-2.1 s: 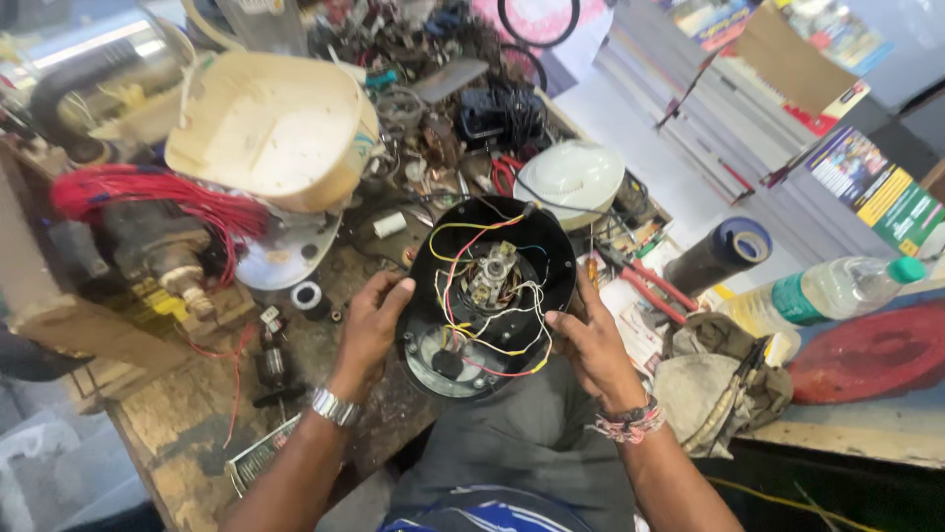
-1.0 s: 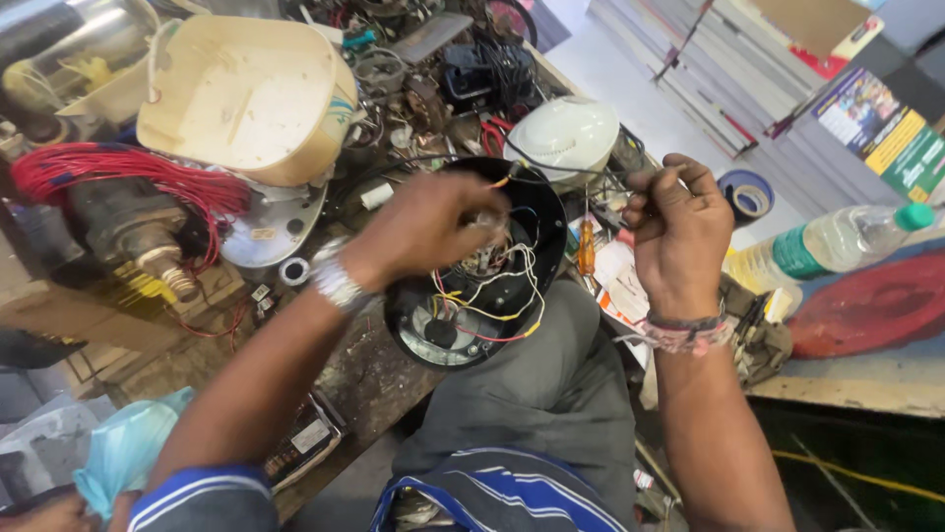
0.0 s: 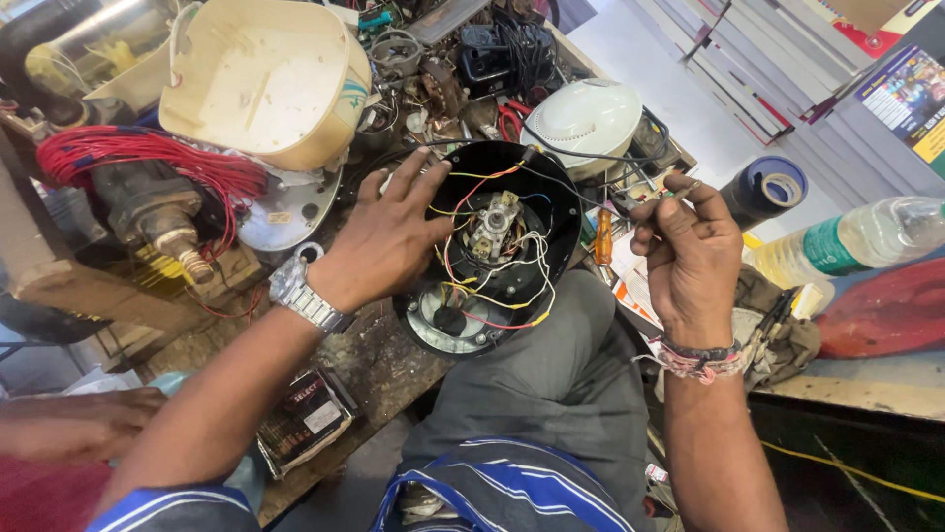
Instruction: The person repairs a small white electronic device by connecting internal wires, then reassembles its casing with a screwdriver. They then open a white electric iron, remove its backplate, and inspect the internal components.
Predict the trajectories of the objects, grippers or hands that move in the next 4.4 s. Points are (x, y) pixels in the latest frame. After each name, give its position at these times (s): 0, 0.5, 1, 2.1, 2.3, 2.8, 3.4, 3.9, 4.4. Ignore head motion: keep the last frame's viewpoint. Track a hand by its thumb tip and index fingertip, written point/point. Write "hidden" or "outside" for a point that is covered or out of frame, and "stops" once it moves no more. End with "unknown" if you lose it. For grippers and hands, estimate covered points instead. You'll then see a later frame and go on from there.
black power cord: (583, 155) (588, 159) (586, 158) (586, 164) (585, 165) (576, 158) (539, 133) (532, 123) (531, 133)
left hand: (425, 245)/(447, 234) (425, 224)/(409, 225) (428, 220)/(431, 207) (449, 291)/(453, 278) (461, 277)/(468, 264) (467, 195)/(476, 186) (491, 125)/(492, 134) (506, 140)/(514, 142) (507, 180)/(504, 115)
right hand: (670, 202)/(672, 182) (671, 209)/(673, 191) (662, 210)/(665, 192) (666, 221)/(670, 202) (660, 220)/(662, 201) (649, 199)/(651, 176) (593, 90)/(576, 83) (547, 92)/(541, 87) (561, 150)/(555, 144)

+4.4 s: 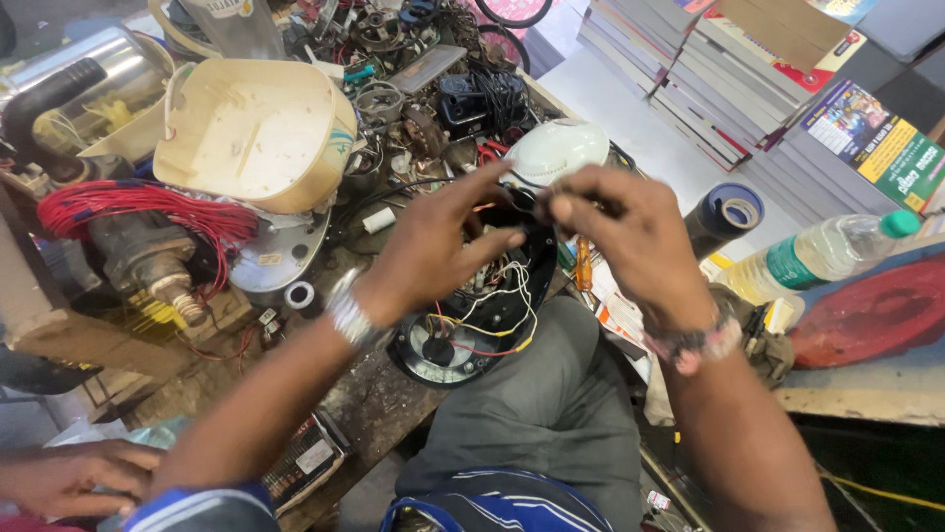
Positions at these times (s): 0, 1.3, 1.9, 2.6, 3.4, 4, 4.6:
black appliance housing with motor and wires: (475, 296) (478, 263) (470, 263) (464, 268) (476, 277) stops
white oval vented base plate: (278, 251) (278, 251) (248, 253) (301, 223) (471, 114) (485, 114) (486, 121)
black power cord: (524, 188) (580, 195) stops
left hand: (508, 235)/(501, 177) (353, 252)/(386, 231) (299, 239)/(297, 242) (292, 251)/(290, 243) (421, 186)/(438, 133) (445, 178)/(463, 131) (453, 189)/(471, 143)
right hand: (556, 207)/(550, 202) (510, 306)/(505, 295) (505, 299)/(495, 293) (499, 298)/(489, 289) (463, 214)/(457, 204) (474, 209)/(472, 202) (473, 209)/(471, 209)

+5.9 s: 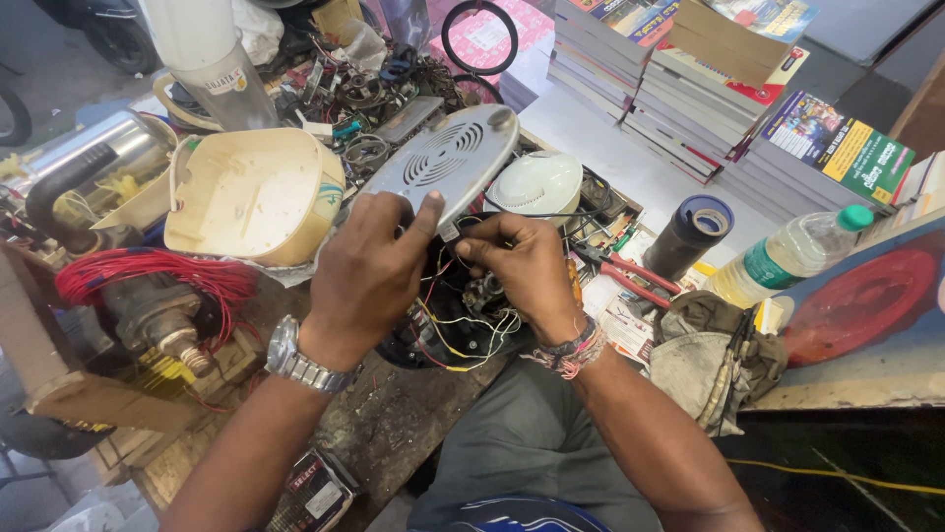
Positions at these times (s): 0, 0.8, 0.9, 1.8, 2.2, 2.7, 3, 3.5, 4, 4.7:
black appliance housing with motor and wires: (461, 310) (476, 297) (476, 297) (506, 341) (489, 349) (469, 359) hidden hidden hidden hidden
white oval vented base plate: (439, 170) (446, 188) (441, 187) (458, 274) (471, 286) (480, 268) (481, 283) (477, 289) (476, 291) (458, 299)
left hand: (419, 236)/(437, 194) (421, 242)/(456, 217) (416, 244)/(451, 216) (449, 345)/(476, 317) (450, 379)/(441, 313) (377, 274)/(378, 254) (392, 288)/(386, 263) (398, 294)/(395, 275) (394, 302)/(389, 280) (371, 314)/(363, 294)
right hand: (466, 247)/(465, 240) (467, 405)/(459, 359) (470, 394)/(477, 367) (595, 290)/(605, 240) (559, 340)/(540, 266) (570, 313)/(566, 243) (569, 332)/(563, 263) (568, 341)/(558, 269) (564, 341)/(562, 268) (566, 322)/(543, 262)

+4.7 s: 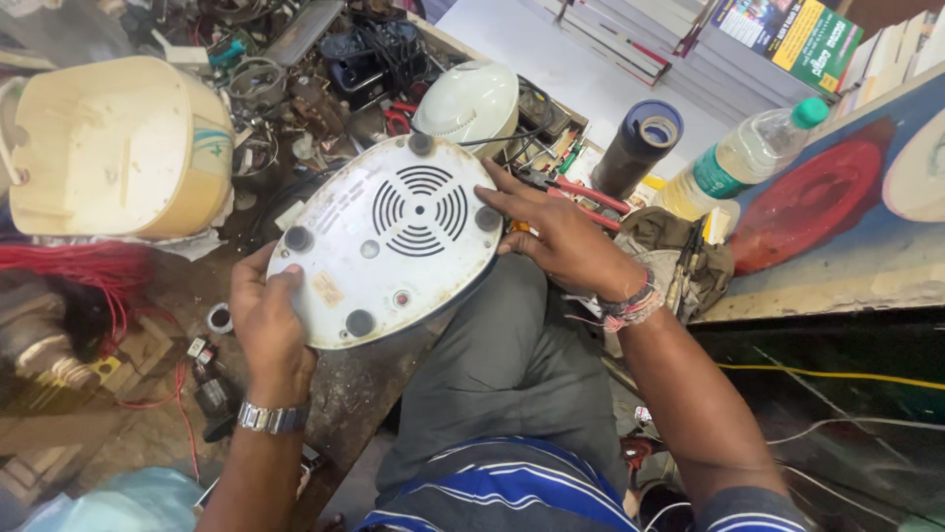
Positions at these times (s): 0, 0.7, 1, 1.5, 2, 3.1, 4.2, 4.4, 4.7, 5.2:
white oval vented base plate: (387, 241) (388, 245) (389, 244) (387, 243) (382, 242) (417, 222) (418, 223) (418, 229) stops
left hand: (292, 269)/(279, 247) (293, 271)/(276, 248) (297, 269)/(280, 247) (296, 265)/(279, 245) (295, 264)/(275, 242) (376, 283)/(338, 254) (362, 153)/(353, 143) (360, 152)/(354, 141) (359, 152)/(355, 145) (351, 151)/(347, 146)
right hand: (507, 251)/(475, 187) (515, 249)/(476, 203) (518, 250)/(479, 204) (511, 252)/(480, 198) (494, 283)/(475, 204) (488, 168)/(487, 128) (493, 161)/(491, 146) (490, 173)/(486, 158) (521, 163)/(518, 145) (511, 218)/(531, 192)

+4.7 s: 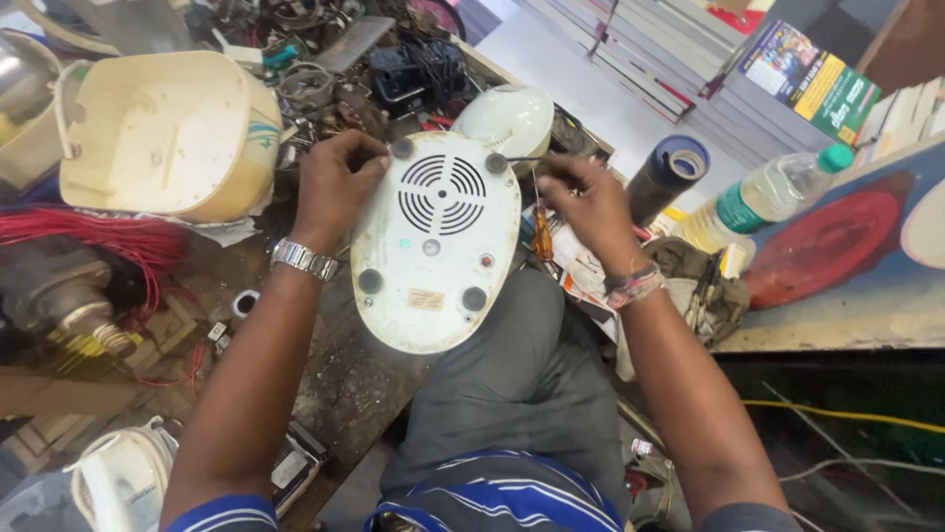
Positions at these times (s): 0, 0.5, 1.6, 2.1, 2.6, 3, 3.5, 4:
orange-handled screwdriver: (542, 232) (539, 230) (397, 28) (392, 33) (371, 10) (333, 11) (370, 16) (359, 13)
left hand: (387, 162)/(383, 154) (378, 160)/(375, 154) (404, 166)/(410, 130) (407, 166)/(410, 139) (408, 164)/(403, 144) (405, 164)/(400, 147) (406, 168)/(401, 150) (404, 174)/(401, 157)
right hand: (542, 186)/(540, 168) (525, 239)/(546, 215) (409, 53)/outside (407, 55)/outside (365, 38)/outside (331, 33)/outside (352, 42)/outside (343, 50)/outside

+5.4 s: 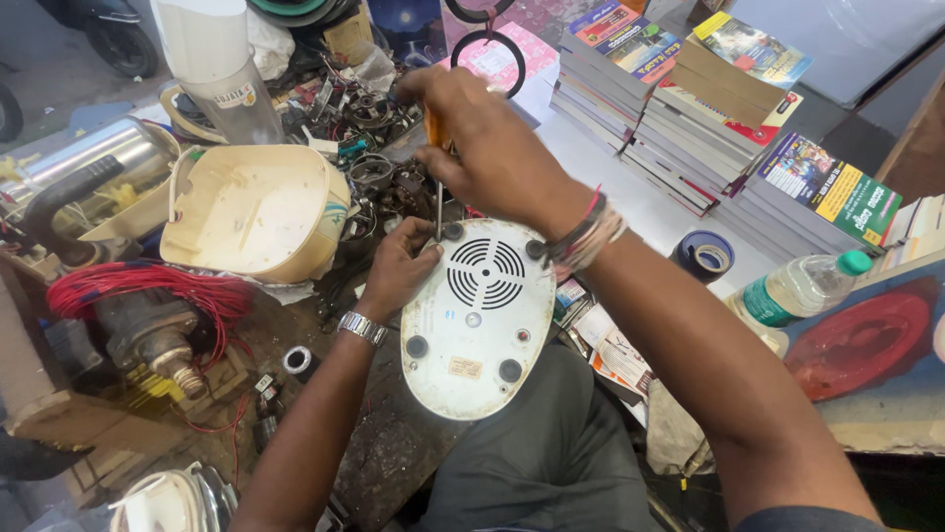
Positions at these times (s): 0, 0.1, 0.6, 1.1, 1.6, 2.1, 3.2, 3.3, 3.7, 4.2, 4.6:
orange-handled screwdriver: (437, 140) (435, 139) (434, 148) (433, 145) (431, 145) (511, 136) (572, 178) (580, 183) (577, 184) (592, 185) (607, 179)
left hand: (446, 243)/(444, 230) (446, 243)/(443, 226) (444, 246)/(437, 219) (443, 247)/(437, 223) (446, 247)/(440, 223) (496, 227)/(496, 206) (555, 253)/(555, 244) (552, 256)/(553, 245) (435, 310)/(434, 281) (400, 370)/(398, 351) (415, 372)/(409, 362)
right hand: (416, 156)/(400, 87) (418, 153)/(398, 82) (410, 157)/(405, 77) (403, 161)/(407, 89) (426, 154)/(388, 95) (507, 153)/(476, 74) (554, 199)/(550, 125) (549, 189)/(563, 119) (552, 200)/(549, 129) (565, 195)/(580, 120) (592, 197)/(603, 132)

